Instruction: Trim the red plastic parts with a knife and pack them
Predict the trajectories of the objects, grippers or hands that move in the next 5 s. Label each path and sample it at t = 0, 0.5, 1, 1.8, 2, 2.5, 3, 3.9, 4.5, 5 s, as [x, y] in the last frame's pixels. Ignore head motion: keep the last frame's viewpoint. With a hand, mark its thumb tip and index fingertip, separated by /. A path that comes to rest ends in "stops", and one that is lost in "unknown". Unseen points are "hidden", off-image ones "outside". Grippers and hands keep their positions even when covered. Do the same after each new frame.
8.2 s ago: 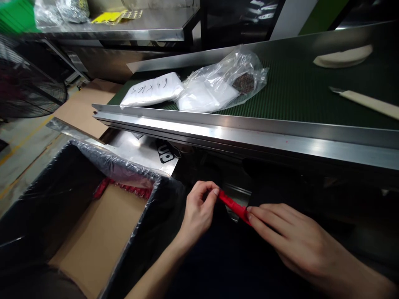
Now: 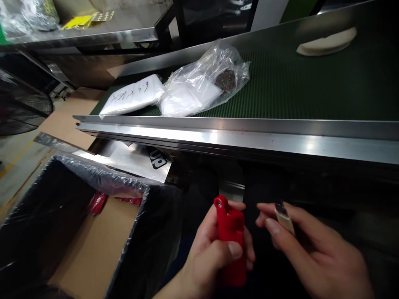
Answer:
red plastic handle shell: [231, 241] [228, 231] [220, 214] [247, 255] [238, 259] [234, 262] [237, 265] [234, 263] [228, 254] [220, 239]
cream-handled trimming knife: [286, 223] [287, 255] [263, 233] [299, 192] [307, 201] [288, 218] [304, 212] [302, 234] [302, 256] [302, 281]
left hand: [243, 253]/[243, 209] [237, 222]/[233, 201] [204, 194]/[210, 187] [250, 245]/[246, 205] [235, 237]/[238, 206] [228, 227]/[233, 205] [230, 230]/[234, 207] [227, 224]/[236, 206] [220, 212]/[230, 199] [214, 203]/[224, 189]
right hand: [271, 224]/[262, 209] [265, 253]/[259, 239] [244, 238]/[248, 222] [290, 202]/[276, 182] [295, 206]/[283, 186] [283, 227]/[257, 207] [283, 229]/[256, 208] [280, 240]/[252, 224] [283, 261]/[249, 246] [277, 293]/[243, 273]

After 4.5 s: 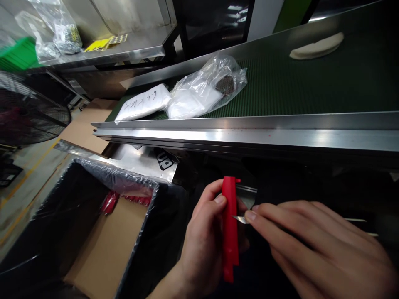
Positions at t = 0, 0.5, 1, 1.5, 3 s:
red plastic handle shell: [230, 228] [224, 216] [222, 215] [237, 237] [263, 251]
cream-handled trimming knife: [293, 225] [295, 248] [298, 225] [300, 202] [311, 199]
left hand: [223, 194]/[232, 185] [218, 187]/[226, 176] [223, 187]/[224, 180] [258, 215]/[246, 205] [276, 249]/[286, 240]
right hand: [278, 233]/[248, 221] [274, 261]/[244, 245] unknown

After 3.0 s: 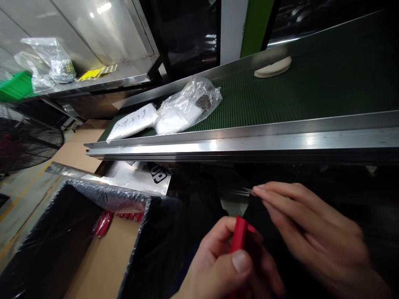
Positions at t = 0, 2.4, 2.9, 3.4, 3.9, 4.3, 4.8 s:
red plastic handle shell: [238, 249] [254, 103] stops
cream-handled trimming knife: [271, 198] hidden hidden hidden [247, 192] [253, 196] [252, 201]
red plastic handle shell: hidden outside outside [254, 191] [212, 238] [208, 239] [211, 242]
left hand: [238, 243]/[251, 236] [377, 52]/[361, 45] outside [249, 158]/[252, 154] [207, 205]/[215, 198] [202, 208]/[212, 201] [199, 209]/[212, 204]

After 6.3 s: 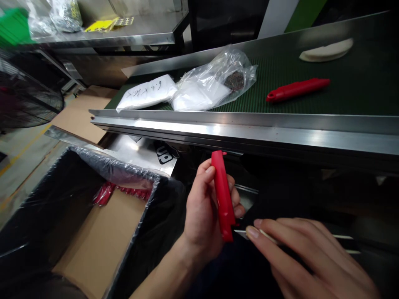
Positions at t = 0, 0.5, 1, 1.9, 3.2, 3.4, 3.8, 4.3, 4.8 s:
cream-handled trimming knife: [293, 243] [290, 222] [294, 221] [304, 219] [288, 186] [282, 180] [297, 196] [298, 200] [300, 201]
red plastic handle shell: [223, 196] [230, 202] [227, 198] [236, 212] [242, 224] [237, 223] [235, 226] [237, 231] [242, 238]
left hand: [215, 164]/[221, 165] [221, 169]/[228, 166] [218, 166]/[224, 165] [259, 198]/[241, 187] [269, 218]/[250, 202] [258, 202]/[245, 198] [262, 202]/[245, 199] [262, 206]/[246, 201] [266, 214]/[258, 212]
right hand: [274, 248]/[249, 236] [278, 232]/[247, 214] unknown

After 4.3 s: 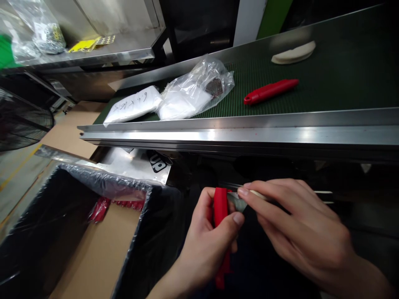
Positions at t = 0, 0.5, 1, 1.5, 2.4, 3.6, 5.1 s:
cream-handled trimming knife: [274, 199] [274, 200] [276, 207] [284, 199] [323, 186] [310, 180] [246, 238]
red plastic handle shell: [221, 237] [224, 243] [223, 248] [221, 264] [237, 291] [229, 225] [204, 201]
left hand: [242, 208]/[230, 204] [244, 217]/[240, 215] [246, 227]/[246, 227] [222, 209]/[267, 242] [245, 235]/outside [229, 191]/[238, 200] [187, 169]/[208, 172]
right hand: [260, 209]/[240, 194] [271, 215]/[248, 201] [264, 213]/[244, 200] [276, 223]/[250, 212] [298, 201]/[289, 187] [282, 170]/[279, 180] [243, 247]/[218, 240]

